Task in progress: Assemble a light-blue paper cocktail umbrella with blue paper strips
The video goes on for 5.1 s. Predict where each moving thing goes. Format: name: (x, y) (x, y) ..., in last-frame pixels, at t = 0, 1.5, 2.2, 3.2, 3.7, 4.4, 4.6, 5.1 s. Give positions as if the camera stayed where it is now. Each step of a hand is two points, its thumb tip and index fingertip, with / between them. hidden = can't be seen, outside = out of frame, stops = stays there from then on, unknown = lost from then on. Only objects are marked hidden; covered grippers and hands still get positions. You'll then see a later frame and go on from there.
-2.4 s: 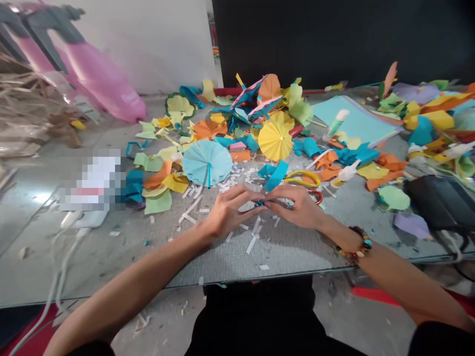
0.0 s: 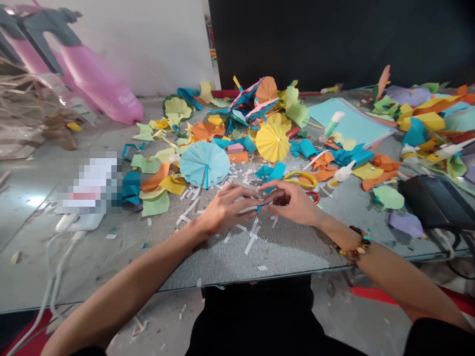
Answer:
narrow folded blue paper strip: (262, 207) (263, 202) (264, 203) (267, 202) (265, 203) (263, 199) (265, 203) (245, 219)
left hand: (258, 212)/(262, 204) (256, 206)/(262, 202) (257, 208)/(262, 204) (255, 205)/(258, 205) (257, 208)/(261, 204) (253, 201)/(254, 197) (252, 200)/(254, 199) (254, 205)/(257, 201)
right hand: (262, 213)/(256, 189) (260, 209)/(257, 190) (261, 204)/(256, 190) (258, 208)/(258, 190) (260, 210)/(258, 191) (262, 205)/(261, 188) (260, 210)/(258, 193) (257, 237)/(251, 213)

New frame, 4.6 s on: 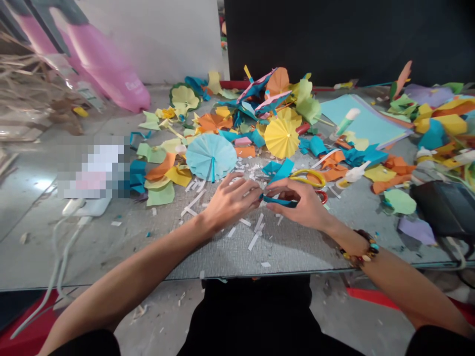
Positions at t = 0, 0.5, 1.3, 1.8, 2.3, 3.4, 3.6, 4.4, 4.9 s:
narrow folded blue paper strip: (273, 200) (251, 215) (260, 203) (268, 207) (271, 196) (277, 204) stops
left hand: (259, 196)/(261, 194) (261, 201)/(264, 197) (267, 204)/(269, 195) (271, 211)/(273, 202) (264, 202)/(266, 195) (261, 202)/(266, 203) stops
right hand: (268, 207)/(266, 189) (263, 234)/(258, 209) (278, 194)/(276, 184) (271, 204)/(265, 197) (271, 196)/(271, 197) (269, 206)/(269, 206) (268, 207)/(268, 207) (269, 207)/(267, 205) (272, 205)/(269, 205)

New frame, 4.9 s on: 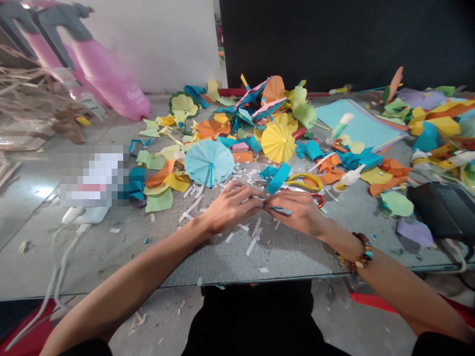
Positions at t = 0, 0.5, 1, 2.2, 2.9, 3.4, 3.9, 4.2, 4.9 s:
narrow folded blue paper strip: (275, 209) (271, 206) (265, 202) (273, 204) (268, 206) (265, 208) (265, 201) (265, 199) (262, 197)
left hand: (259, 206)/(261, 206) (261, 212)/(266, 204) (259, 207)/(264, 199) (259, 203)/(263, 199) (256, 203)/(261, 196) (262, 212)/(268, 203) (260, 207)/(265, 197) (259, 204)/(264, 196) (256, 201)/(256, 198)
right hand: (269, 210)/(266, 210) (266, 211)/(270, 204) (267, 206)/(270, 199) (266, 208)/(268, 203) (263, 217)/(251, 211) (268, 206)/(259, 183) (269, 204)/(274, 188) (270, 197)/(278, 188) (265, 200)/(271, 191)

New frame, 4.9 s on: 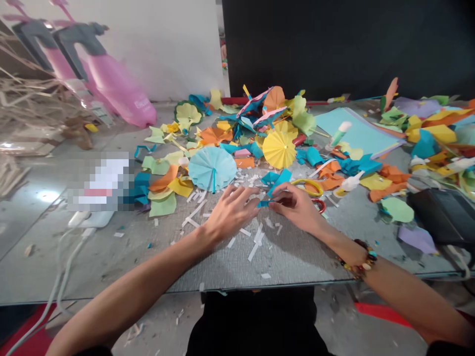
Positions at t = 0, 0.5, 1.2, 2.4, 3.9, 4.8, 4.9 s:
narrow folded blue paper strip: (264, 203) (262, 206) hidden (269, 213) (269, 205) stops
left hand: (258, 206)/(258, 203) (259, 206)/(260, 202) (261, 207)/(261, 201) (269, 220)/(272, 209) (265, 211)/(269, 201) (262, 209)/(266, 203) (262, 208)/(266, 204)
right hand: (267, 205)/(273, 196) (266, 214)/(262, 205) (269, 217)/(256, 214) (271, 211)/(265, 198) (269, 208)/(283, 199) (266, 212)/(273, 196) (266, 213)/(272, 197)

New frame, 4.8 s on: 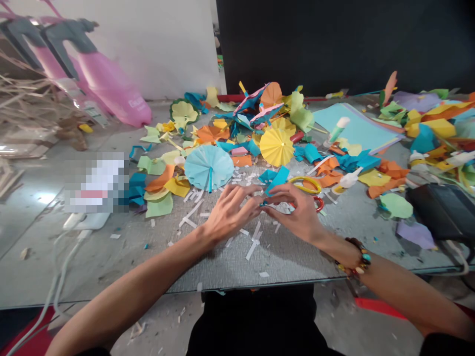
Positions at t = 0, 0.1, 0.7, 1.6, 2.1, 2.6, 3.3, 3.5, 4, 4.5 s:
left hand: (259, 207)/(263, 201) (259, 207)/(262, 203) (258, 204)/(259, 198) (265, 205)/(263, 198) (257, 205)/(262, 196) (257, 204)/(257, 204) (256, 201)/(259, 200) (255, 202)/(263, 200) (253, 199)/(258, 190) (257, 203)/(261, 200)
right hand: (263, 210)/(270, 194) (263, 211)/(269, 195) (265, 208)/(268, 196) (268, 204)/(266, 197) (269, 204)/(265, 198) (268, 199)/(271, 195) (269, 199)/(268, 197) (272, 200)/(269, 200) (277, 198)/(271, 196) (267, 202)/(265, 201)

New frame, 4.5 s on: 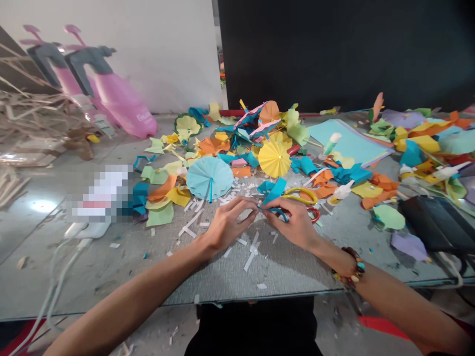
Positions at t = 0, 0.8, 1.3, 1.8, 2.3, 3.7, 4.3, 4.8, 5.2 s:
narrow folded blue paper strip: (270, 210) (266, 206) (269, 203) (268, 206) (267, 206) (213, 200) (211, 191) stops
left hand: (255, 213)/(259, 210) (252, 210)/(260, 207) (251, 206)/(254, 199) (255, 213)/(261, 205) (253, 212)/(260, 204) (203, 200)/(210, 185) (202, 199)/(211, 190) (206, 192)/(207, 187) (209, 195)/(213, 190)
right hand: (265, 212)/(263, 211) (270, 209)/(264, 207) (275, 205)/(266, 201) (266, 210)/(262, 203) (268, 212)/(261, 204) (220, 204)/(219, 203) (210, 191)/(215, 188) (212, 185)/(211, 186) (214, 187)/(210, 187)

